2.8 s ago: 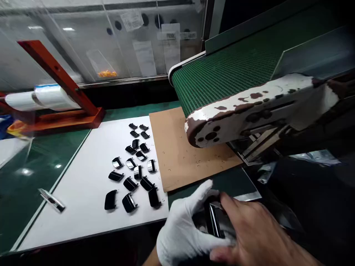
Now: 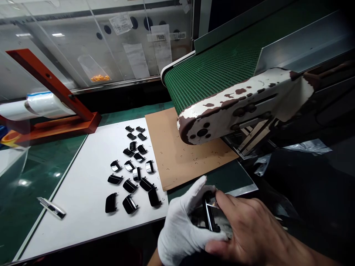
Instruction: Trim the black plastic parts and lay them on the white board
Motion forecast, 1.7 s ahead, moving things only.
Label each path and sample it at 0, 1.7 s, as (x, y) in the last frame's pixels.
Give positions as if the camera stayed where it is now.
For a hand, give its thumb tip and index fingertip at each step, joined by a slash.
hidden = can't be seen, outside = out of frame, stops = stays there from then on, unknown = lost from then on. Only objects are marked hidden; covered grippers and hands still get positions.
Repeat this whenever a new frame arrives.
glossy black plastic part: (209, 214) (199, 191)
left hand: (230, 239)/(208, 180) (217, 206)/(191, 167)
right hand: (207, 252)/(212, 198) (228, 208)/(227, 192)

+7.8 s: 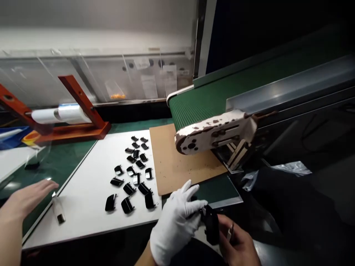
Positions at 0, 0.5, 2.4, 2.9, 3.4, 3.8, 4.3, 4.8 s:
glossy black plastic part: hidden (185, 207) (194, 213) (195, 212) (202, 216) (196, 224) (187, 204) (177, 176)
glossy black plastic part: (211, 225) (222, 211) (219, 211) (214, 212) (226, 212) (216, 221) (231, 230) (211, 211)
cream-handled trimming knife: (230, 232) hidden (209, 235) (209, 240) (208, 245) (222, 233) (236, 239) (230, 227)
small black plastic sprue: hidden (207, 207) (205, 211) (204, 209) (213, 211) (206, 221) (217, 225) (224, 221)
left hand: (196, 214)/(208, 206) (197, 210)/(202, 191) (206, 234)/(195, 186) (207, 230)/(192, 188) (215, 235)/(205, 195) (207, 237)/(211, 218) (196, 212)/(195, 192) (182, 189)/(177, 169)
right hand: (213, 225)/(208, 219) (213, 214)/(213, 217) (211, 218)/(212, 213) unknown

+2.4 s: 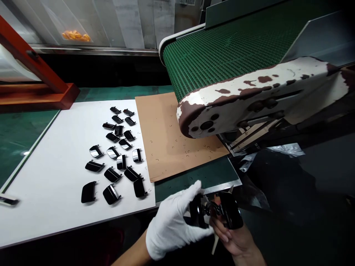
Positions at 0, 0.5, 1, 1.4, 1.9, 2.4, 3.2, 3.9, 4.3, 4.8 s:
glossy black plastic part: (197, 211) (199, 209) (207, 214) (199, 222) (186, 195) (172, 160) stops
glossy black plastic part: (231, 211) (223, 211) (239, 211) (222, 217) (241, 228) (214, 202) (187, 204) (180, 215) (184, 211) (190, 220)
cream-handled trimming knife: (216, 238) (216, 244) (215, 250) (230, 232) (248, 241) (238, 222) (219, 221) (208, 222) (220, 210) (225, 210)
small black plastic sprue: (212, 208) (211, 207) (221, 208) (210, 215) (224, 221) (230, 215) (205, 200) (194, 209) (198, 204) (204, 213)
left hand: (211, 234)/(201, 181) (214, 231)/(194, 179) (224, 238)/(212, 189) (214, 239)/(218, 215) (196, 205)/(196, 180) (178, 175)/(173, 152) (202, 219)/(195, 175) (195, 226)/(183, 192) (195, 223)/(187, 186) (198, 233)/(195, 192)

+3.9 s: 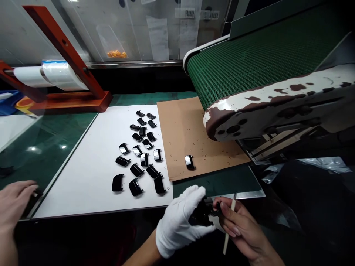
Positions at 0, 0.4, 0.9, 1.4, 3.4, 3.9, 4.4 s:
glossy black plastic part: (200, 212) (205, 209) (211, 218) (211, 212) (215, 197) (210, 199) (219, 215)
cream-handled trimming knife: (230, 223) (242, 214) (248, 214) (235, 222) hidden hidden hidden
small black plastic sprue: (215, 209) (218, 205) (225, 214) (222, 208) hidden hidden hidden
left hand: (215, 225)/(204, 190) (215, 223)/(209, 186) (218, 234)/(217, 191) (219, 223)/(216, 185) (222, 209)/(219, 175) (228, 223)/(206, 171) (245, 253)/(216, 181)
right hand: (219, 202)/(212, 202) (222, 201)/(217, 200) (227, 204)/(220, 205) (224, 199)/(217, 204) unknown

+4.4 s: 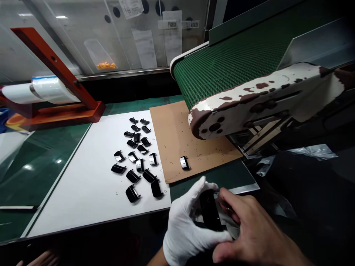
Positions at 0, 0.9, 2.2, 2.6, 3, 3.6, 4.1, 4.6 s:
glossy black plastic part: (210, 211) (209, 209) (204, 205) (203, 204) (200, 201) (200, 199) (205, 208) (211, 211)
cream-handled trimming knife: hidden hidden hidden hidden hidden (251, 205) (236, 213) (231, 213)
left hand: (236, 244)/(205, 179) (232, 234)/(202, 178) (222, 220)/(197, 178) (219, 214)/(196, 178) (215, 215)/(194, 176) (204, 225)/(198, 175) (218, 223)/(205, 183) (212, 215)/(213, 185)
right hand: (207, 261)/(219, 216) (213, 252)/(204, 205) (205, 237)/(206, 203) (205, 232)/(209, 208) (207, 234)/(210, 218) (222, 199)/(221, 200) (219, 205)/(209, 204) (219, 204)/(215, 215)

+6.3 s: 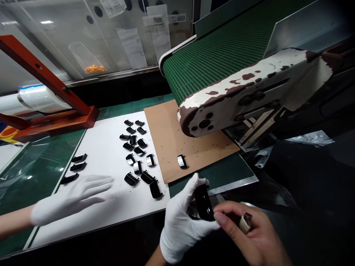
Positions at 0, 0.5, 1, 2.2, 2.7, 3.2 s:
glossy black plastic part: (182, 161) (182, 161) (182, 161) (182, 161) (182, 161) (190, 171)
glossy black plastic part: (204, 203) (211, 194) (212, 192) (150, 199) (130, 192) (130, 192)
cream-handled trimming knife: (245, 222) (230, 224) (232, 216) hidden hidden hidden
left hand: (225, 225)/(197, 175) (219, 217)/(188, 169) (217, 224)/(191, 170) (158, 200)/(145, 180) (177, 183)/(166, 157) (197, 182)/(188, 151)
right hand: (217, 213)/(213, 219) (222, 195)/(220, 204) (222, 197)/(219, 206) unknown

